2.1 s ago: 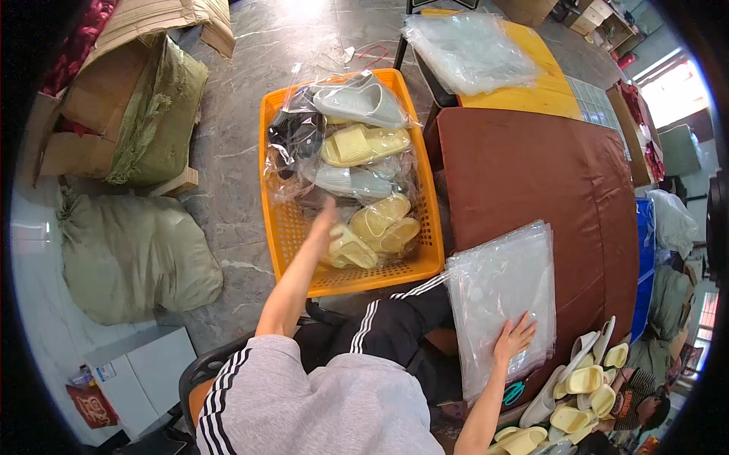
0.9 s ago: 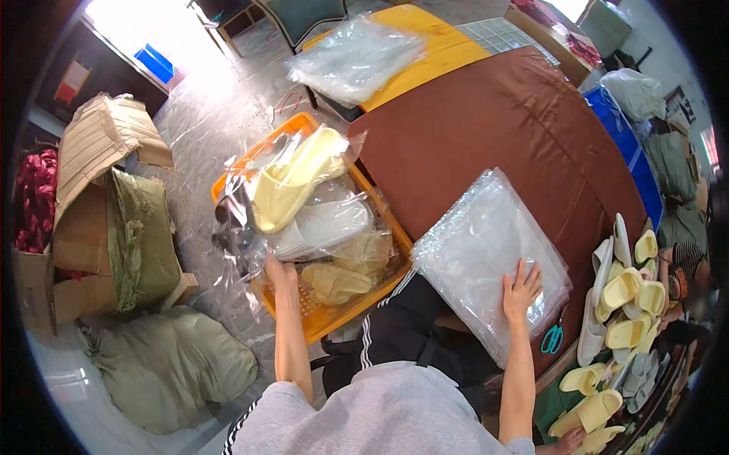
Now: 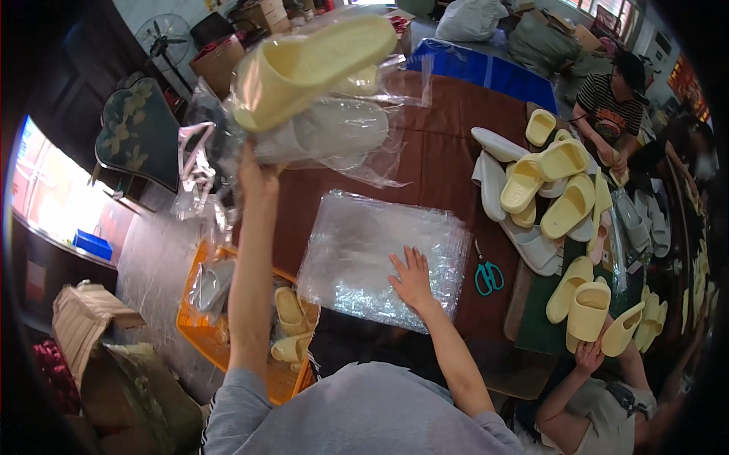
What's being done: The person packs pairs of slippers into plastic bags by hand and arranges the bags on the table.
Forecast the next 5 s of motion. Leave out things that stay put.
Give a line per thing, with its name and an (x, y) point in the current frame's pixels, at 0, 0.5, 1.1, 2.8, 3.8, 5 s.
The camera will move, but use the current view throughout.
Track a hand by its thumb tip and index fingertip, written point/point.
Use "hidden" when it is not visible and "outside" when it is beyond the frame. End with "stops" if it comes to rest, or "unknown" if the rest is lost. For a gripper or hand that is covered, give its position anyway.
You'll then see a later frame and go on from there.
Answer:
pair of light grey slippers: (322, 131) (364, 193) (349, 184) (417, 273) (521, 286) (521, 286)
pair of yellow slippers: hidden (315, 150) (310, 160) (310, 160) (314, 158) (272, 153)
pair of yellow slippers: (316, 71) (379, 141) stops
pair of black slippers: (211, 154) (276, 192) (267, 200) stops
left hand: (248, 138)/(254, 132) (288, 198)/(315, 185) (313, 199)/(309, 195) (336, 256)/(328, 231) (339, 207)/(335, 187) (207, 169)/(234, 143)
right hand: (390, 278)/(394, 254) (409, 259)/(411, 250) (380, 167)/(382, 162) (455, 306)/(461, 289) (432, 282)/(433, 261) (369, 254)/(366, 234)

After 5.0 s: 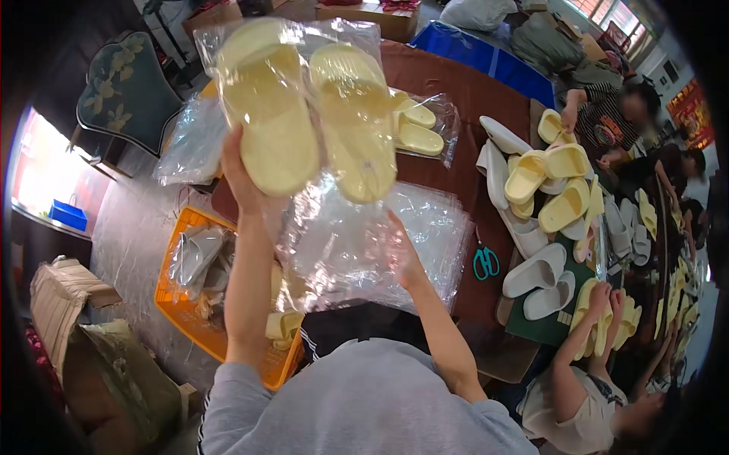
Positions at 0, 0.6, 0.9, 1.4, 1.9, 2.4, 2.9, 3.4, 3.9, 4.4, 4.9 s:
pair of yellow slippers: (308, 114) (368, 222) (369, 222) (368, 224) (371, 227) (374, 239) (451, 252) (563, 270) (560, 261) stops
pair of yellow slippers: (415, 124) (415, 124) (415, 124) (415, 124) (415, 124) (415, 124) (415, 124) (415, 124) (415, 124) (415, 124) (396, 116)
left hand: (234, 121)/(269, 95) (349, 257)/(356, 253) (344, 252)/(354, 251) (349, 257)/(358, 255) (360, 258)/(369, 257) (329, 224)/(330, 214) (340, 238)/(328, 210) (354, 250)/(352, 219) (370, 266)/(371, 235) (363, 239)/(359, 219) (365, 226)/(365, 203)
right hand: (387, 233)/(382, 212) (458, 248)/(461, 238) (442, 253)/(438, 242) (420, 225)/(433, 216) (396, 252)/(410, 225) (406, 263)/(403, 246) (478, 284)/(478, 272) (553, 291)/(561, 286) (412, 270)/(408, 246) (408, 263)/(413, 242) (425, 167)/(425, 159)

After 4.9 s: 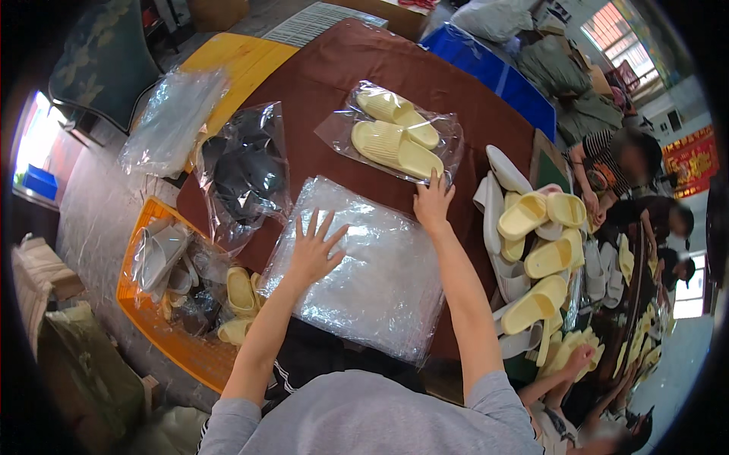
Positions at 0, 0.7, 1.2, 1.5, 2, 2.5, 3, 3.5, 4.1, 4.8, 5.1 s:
pair of yellow slippers: (398, 134) (398, 181) (370, 277) (363, 273) (361, 265) (361, 265) (386, 276) (531, 316) (562, 272) (540, 278) (540, 278)
pair of black slippers: (246, 171) (246, 171) (246, 171) (246, 171) (246, 171) (246, 171) (246, 171) (246, 171) (246, 171) (246, 171) (243, 154)
left hand: (344, 252)/(347, 227) (337, 195)/(361, 193) (268, 233)/(296, 221) (303, 249)/(296, 220) (306, 245)/(309, 220) (318, 243)/(317, 217) (322, 244)/(317, 217) (325, 251)/(323, 222) (344, 266)/(345, 236) (277, 215)/(278, 184) (251, 181)/(250, 179)
right hand: (417, 191)/(419, 182) (449, 206)/(444, 190) (411, 355)/(408, 349) (424, 311)/(423, 304) (396, 295)/(399, 277) (394, 293)/(398, 279) (412, 305)/(419, 295) (524, 359)/(533, 353) (556, 298)/(566, 301) (353, 298)/(354, 273) (349, 298)/(349, 272)

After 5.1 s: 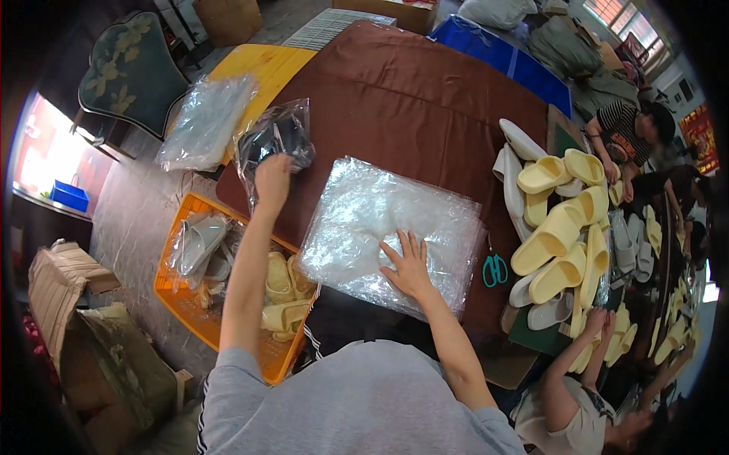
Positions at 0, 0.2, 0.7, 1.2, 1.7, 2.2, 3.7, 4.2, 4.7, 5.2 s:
pair of black slippers: (277, 141) (261, 134) (283, 161) (375, 228) (379, 225) (377, 225) (419, 259) (597, 256) (595, 228) (595, 228)
left hand: (285, 164)/(284, 162) (239, 129)/(240, 127) (229, 118)/(253, 119) (369, 225)/(362, 195) (361, 256)/(352, 223) (362, 261)/(353, 226) (354, 208)/(351, 186) (351, 205)/(346, 182) (345, 214)/(332, 190) (353, 216)/(333, 191)
right hand: (381, 270)/(380, 243) (382, 270)/(382, 243) (376, 275)/(381, 242) (428, 246)/(429, 233) (451, 233)/(448, 224) (411, 239)/(412, 215) (451, 281)/(454, 266) (589, 301)/(598, 297) (550, 260)/(566, 252) (450, 282)/(465, 268)

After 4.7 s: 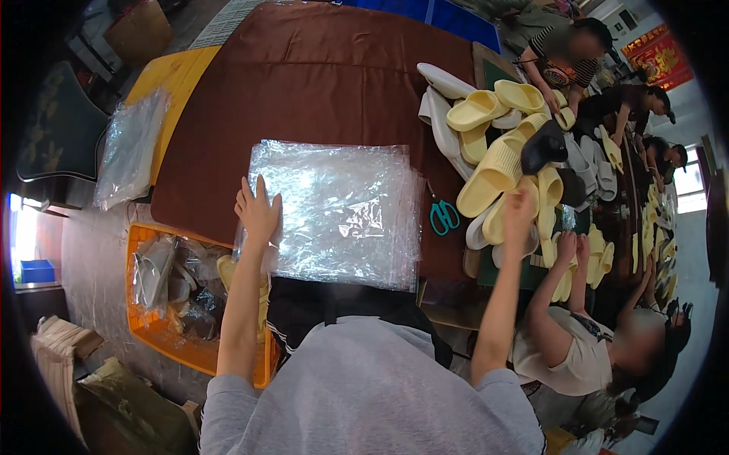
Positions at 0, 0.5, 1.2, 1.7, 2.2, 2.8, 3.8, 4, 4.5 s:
stack of clear plastic bags: (334, 214) (334, 214) (334, 214) (334, 214) (321, 214) (322, 213) (317, 214) (319, 212) (327, 212)
left hand: (276, 198)/(258, 177) (284, 198)/(259, 178) (346, 235)/(333, 202) (342, 251)/(328, 218) (301, 267)/(285, 231) (334, 263)/(359, 239) (269, 281)/(253, 232) (266, 272)/(252, 227) (263, 274)/(248, 220)
right hand: (501, 195)/(517, 184) (399, 239)/(412, 222) (359, 166)/(368, 152) (344, 180)/(340, 155) (350, 167)/(351, 145) (349, 166)/(355, 158) (322, 150)/(321, 136) (315, 149)/(313, 138) (328, 154)/(326, 136)

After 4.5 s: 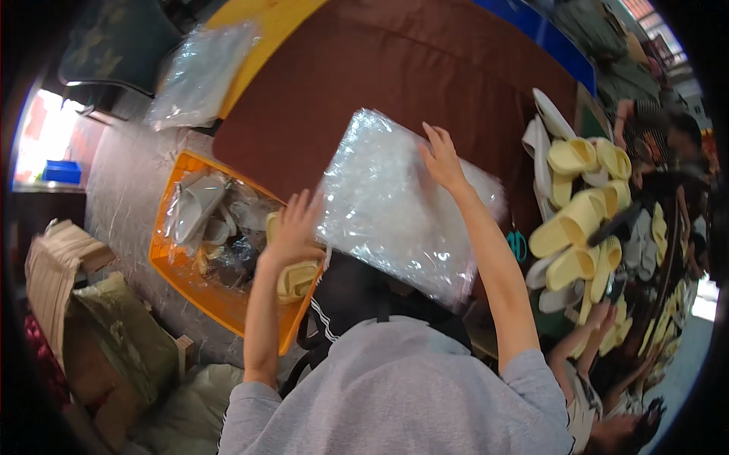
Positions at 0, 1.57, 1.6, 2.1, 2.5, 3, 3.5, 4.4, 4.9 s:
stack of clear plastic bags: (404, 207) (402, 205) (400, 205) (401, 206) (389, 191) (350, 178) (194, 55) (188, 84) (188, 84)
left hand: (320, 252)/(320, 193) (340, 160)/(331, 152) (340, 160)/(330, 152) (338, 193)/(346, 184) (308, 190)/(314, 187) (283, 203)/(290, 200) (155, 122)/(162, 118) (171, 164)/(164, 165) (204, 253)/(182, 226)
right hand: (422, 148)/(424, 129) (459, 241)/(467, 237) (459, 241)/(467, 237) (462, 241)/(469, 234) (463, 214)/(470, 206) (438, 208)/(440, 192) outside (314, 116)/(305, 101) (339, 213)/(334, 185)

